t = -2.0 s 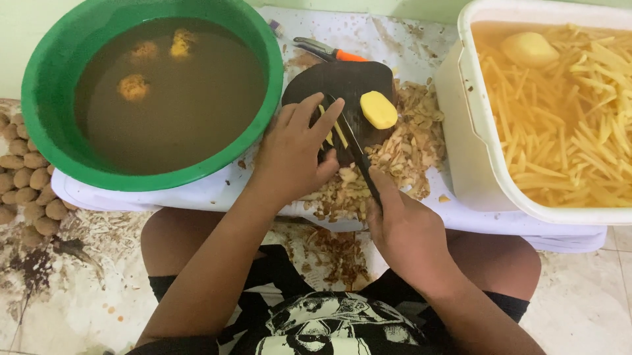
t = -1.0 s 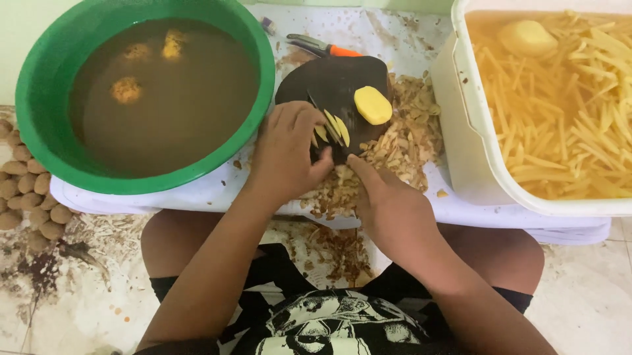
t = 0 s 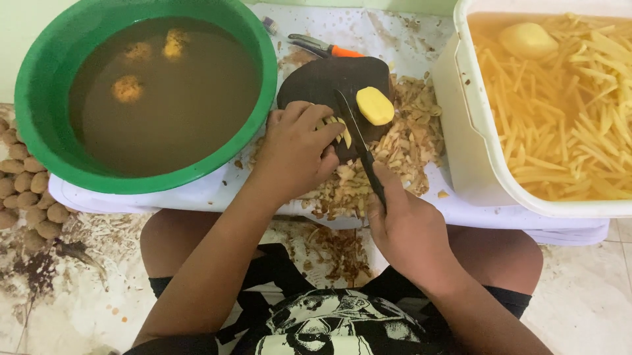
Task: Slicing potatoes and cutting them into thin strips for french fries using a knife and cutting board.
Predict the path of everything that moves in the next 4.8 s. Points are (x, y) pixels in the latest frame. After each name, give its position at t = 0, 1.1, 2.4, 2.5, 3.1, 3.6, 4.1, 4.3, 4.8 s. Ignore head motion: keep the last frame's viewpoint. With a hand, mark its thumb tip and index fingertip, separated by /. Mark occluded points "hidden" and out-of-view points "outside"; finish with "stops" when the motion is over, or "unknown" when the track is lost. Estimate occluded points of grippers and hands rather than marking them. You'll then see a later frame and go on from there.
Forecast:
black-handled kitchen knife: (363, 151) (377, 150) (363, 174) (362, 178) (357, 163) (392, 144) outside outside outside
small bunch of potato strips: (337, 130) (335, 130) (323, 131) (322, 131) (329, 125) (361, 86) (525, 79) (573, 77) hidden
left hand: (329, 148)/(341, 129) (329, 145)/(332, 119) (315, 155)/(326, 116) (314, 146)/(323, 114) (329, 143)/(332, 120) (358, 102)/(365, 105) (554, 77)/(560, 58) (552, 77)/(549, 77) (513, 112)/(511, 108)
right hand: (376, 199)/(378, 168) (393, 198)/(389, 160) (386, 217)/(382, 184) (382, 222)/(378, 191) (385, 198)/(370, 173) (440, 186)/(416, 153) outside outside outside

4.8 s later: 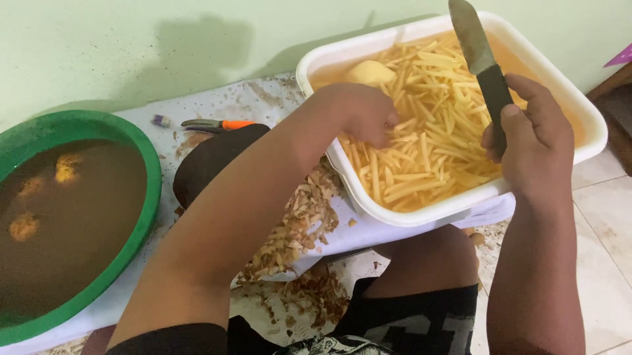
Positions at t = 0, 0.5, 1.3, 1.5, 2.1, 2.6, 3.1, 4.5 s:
black-handled kitchen knife: (487, 69) (480, 77) (477, 77) (489, 72) (473, 82) (480, 82) (491, 79) (509, 73)
handful of soaked potato strips: hidden hidden hidden hidden hidden (411, 145) (428, 116) (478, 51)
left hand: (376, 142)/(379, 135) (373, 114)/(394, 103) (295, 134)/(297, 130) (218, 204)/(223, 199) (323, 135)/(314, 144) (389, 199)/(425, 138) (399, 131)/(428, 96) (441, 82)/(465, 55)
right hand: (515, 114)/(506, 81) (507, 116)/(498, 86) (505, 122)/(501, 90) (516, 116)/(513, 85) (501, 125)/(496, 93) (508, 125)/(500, 95) (515, 121)/(510, 90) (528, 121)/(526, 87)

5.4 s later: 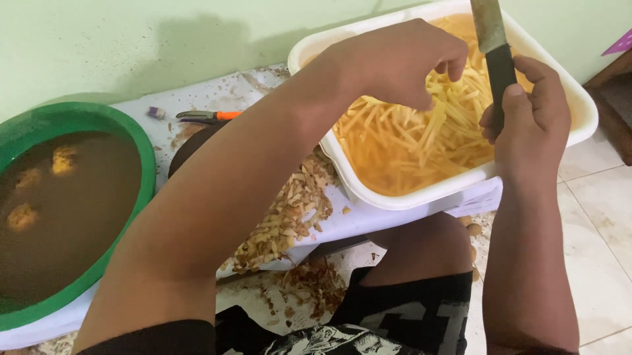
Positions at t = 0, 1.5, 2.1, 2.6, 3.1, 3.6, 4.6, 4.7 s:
black-handled kitchen knife: (496, 49) (266, 201) (266, 171) (272, 173) (285, 142) (278, 171) (259, 173) (259, 173)
peeled potato half: hidden (202, 181) (203, 170) (189, 174) (195, 140) (214, 156) (229, 148) (229, 148)
left hand: (421, 95)/(444, 77) (222, 193)/(207, 173) (228, 164)/(209, 139) (221, 178)/(205, 147) (227, 173)/(218, 139) (215, 183)/(229, 155) (241, 180)/(233, 153) (241, 180)/(232, 154)
right hand: (519, 96)/(516, 61) (302, 260)/(290, 207) (295, 225)/(285, 179) (300, 229)/(293, 179) (307, 196)/(302, 152) (301, 216)/(294, 176) (278, 223)/(271, 177) (277, 224)/(270, 175)

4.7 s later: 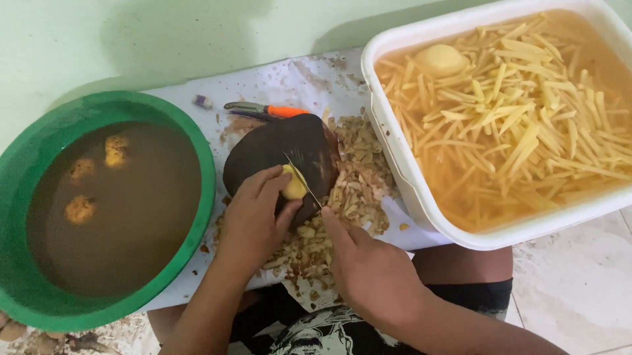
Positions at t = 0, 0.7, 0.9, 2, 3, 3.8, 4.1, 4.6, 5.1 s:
black-handled kitchen knife: (318, 203) (314, 194) (318, 201) (303, 193) (314, 207) (305, 196) (312, 208) (313, 210) (325, 204)
peeled potato half: (292, 182) (290, 183) (290, 183) (289, 183) (289, 183) (287, 186) (287, 186) (285, 186) (283, 197)
left hand: (295, 205)/(287, 176) (296, 204)/(285, 177) (295, 205)/(284, 178) (293, 207)/(281, 180) (290, 202)/(281, 180) (290, 203)/(277, 184) (289, 204)/(277, 183) (286, 204)/(276, 184) (289, 213)/(278, 188)
right hand: (337, 260)/(331, 207) (336, 250)/(330, 198) (337, 254)/(331, 203) (324, 243)/(317, 195) (339, 264)/(330, 212) (333, 251)/(322, 201) (338, 263)/(330, 210) (341, 270)/(332, 216) (354, 256)/(345, 208)

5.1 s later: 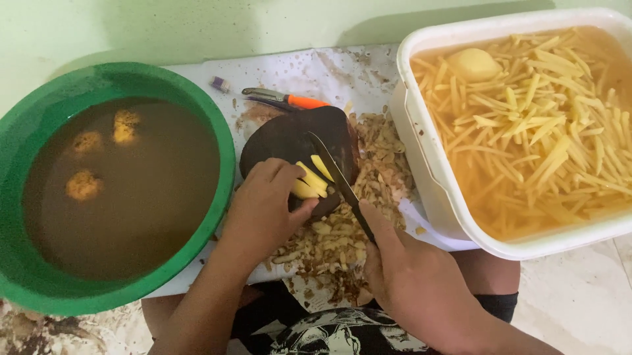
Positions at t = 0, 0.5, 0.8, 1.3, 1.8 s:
black-handled kitchen knife: (351, 197) (335, 207) (324, 210) (323, 209) (327, 212)
peeled potato half: (304, 186) (284, 180) (283, 184) (293, 185) (295, 185)
left hand: (309, 204)/(301, 177) (286, 202)/(283, 176) (286, 202)/(277, 175) (298, 206)/(281, 177) (296, 201)/(287, 181)
right hand: (375, 253)/(371, 203) (363, 267)/(357, 214) (347, 259)/(343, 213) (347, 259)/(339, 212) (353, 262)/(342, 216)

